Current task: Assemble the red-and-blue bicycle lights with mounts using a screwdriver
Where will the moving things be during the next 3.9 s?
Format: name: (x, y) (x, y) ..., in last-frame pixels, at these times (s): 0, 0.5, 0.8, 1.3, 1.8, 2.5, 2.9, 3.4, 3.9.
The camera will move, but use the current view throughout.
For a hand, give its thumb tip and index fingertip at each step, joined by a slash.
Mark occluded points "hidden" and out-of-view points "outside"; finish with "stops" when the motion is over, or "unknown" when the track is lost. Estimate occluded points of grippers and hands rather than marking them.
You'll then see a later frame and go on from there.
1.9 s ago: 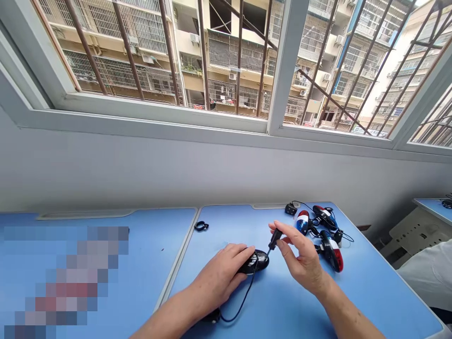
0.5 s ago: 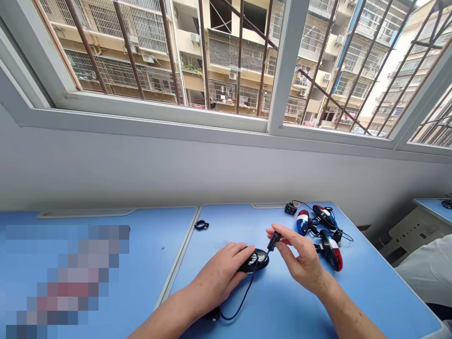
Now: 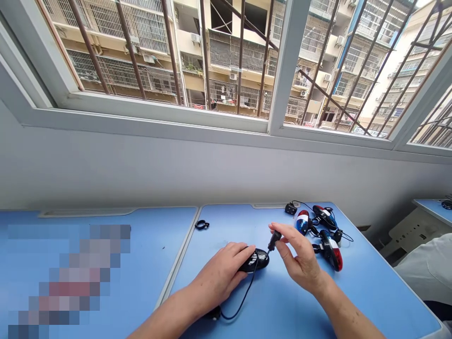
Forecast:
right hand: (280, 244)/(272, 226) (277, 243)/(274, 227) (280, 247)/(272, 228) (279, 246)/(272, 231) (275, 245)/(276, 235) (275, 251)/(270, 236) (274, 249)/(271, 231) stops

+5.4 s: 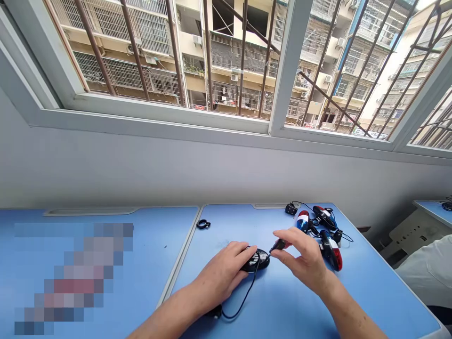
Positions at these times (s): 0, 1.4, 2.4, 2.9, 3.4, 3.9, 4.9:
black oval bicycle light with wired switch: (253, 261) (253, 262) (253, 263) (253, 261) (251, 259) (251, 254) (250, 245)
stubby black screwdriver: (278, 246) (278, 249) (278, 247) (278, 246) (281, 232) (271, 253) (285, 235)
left hand: (241, 272)/(261, 251) (241, 272)/(261, 252) (242, 272)/(261, 256) (238, 268)/(261, 252) (237, 265)/(256, 249) (239, 259)/(259, 253) (249, 262)/(254, 241)
right hand: (276, 250)/(273, 237) (278, 251)/(276, 247) (281, 250)/(277, 242) (275, 251)/(276, 248) (284, 234)/(284, 230) (272, 254)/(272, 250) (287, 234)/(286, 230)

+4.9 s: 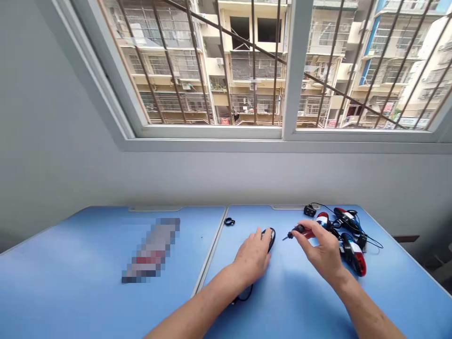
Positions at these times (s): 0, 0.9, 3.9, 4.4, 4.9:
black oval bicycle light with wired switch: (268, 241) (260, 252) (255, 251) stops
stubby black screwdriver: (295, 232) (274, 218) (262, 234) (265, 234) (266, 234)
left hand: (266, 256)/(271, 237) (255, 263)/(266, 246) (253, 263)/(261, 253) stops
right hand: (297, 231)/(297, 227) (277, 216)/(276, 207) (271, 233)/(255, 227) (269, 235)/(261, 232) (269, 231)/(260, 228)

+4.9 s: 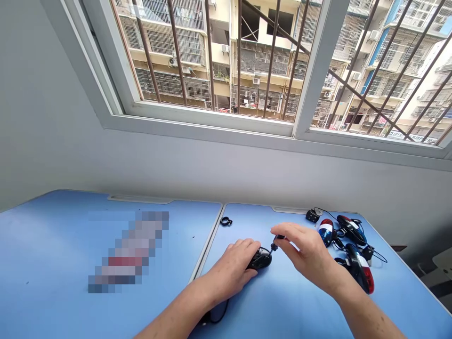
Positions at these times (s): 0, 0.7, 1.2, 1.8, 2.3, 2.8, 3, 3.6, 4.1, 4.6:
right hand: (279, 239)/(270, 235) (280, 246)/(268, 242) (280, 244)/(262, 228) (274, 248)/(267, 245) (272, 242)/(276, 246) (276, 238)/(274, 233) (278, 239)/(274, 237) (283, 246)/(270, 246) (274, 245)/(277, 244) (272, 244)/(264, 232)

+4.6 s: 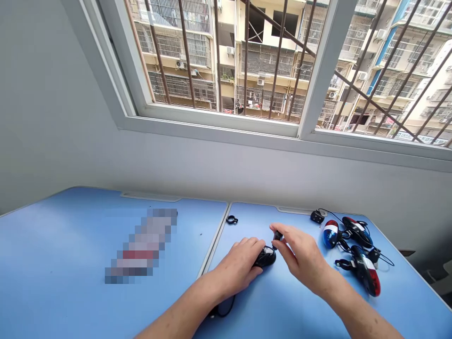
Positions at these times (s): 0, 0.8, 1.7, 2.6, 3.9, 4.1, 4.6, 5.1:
black oval bicycle light with wired switch: (262, 258) (262, 259) (262, 258) hidden (262, 258) (261, 257) (263, 262) (260, 277)
stubby black screwdriver: (277, 238) (276, 245) (281, 240) (281, 250) (279, 242) (281, 236) stops
right hand: (278, 242)/(271, 230) (281, 245)/(269, 238) (275, 241)/(281, 245) (285, 256)/(267, 249) (273, 248)/(273, 247) (278, 236)/(278, 233) stops

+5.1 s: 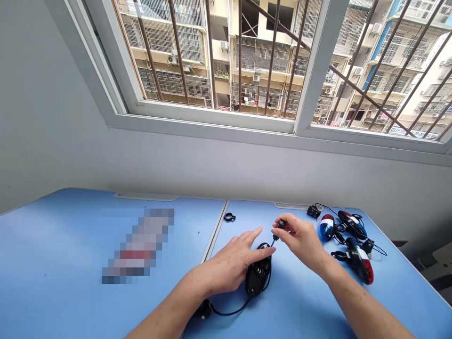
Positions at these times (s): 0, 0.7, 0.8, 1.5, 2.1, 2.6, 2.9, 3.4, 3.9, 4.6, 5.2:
black oval bicycle light with wired switch: (258, 271) (259, 267) (258, 266) (258, 261) stops
stubby black screwdriver: (278, 231) (288, 230) (287, 234) (280, 236) (277, 236) (276, 237) (279, 242) (277, 238) stops
left hand: (237, 268)/(277, 253) (252, 280)/(271, 257) (252, 279)/(266, 263) (248, 275)/(256, 267) (249, 271)/(263, 262) (255, 270)/(262, 263) (256, 270)/(264, 261) (254, 270)/(265, 260) (255, 269)/(264, 263) stops
right hand: (274, 229)/(275, 228) (285, 226)/(285, 223) (283, 231)/(284, 228) (276, 237)/(277, 235) (273, 238)/(274, 236) (271, 240)/(269, 235) (282, 244)/(267, 225) (276, 240)/(266, 232) (270, 237)/(270, 233) (279, 238)/(269, 231) (272, 238)/(268, 229)

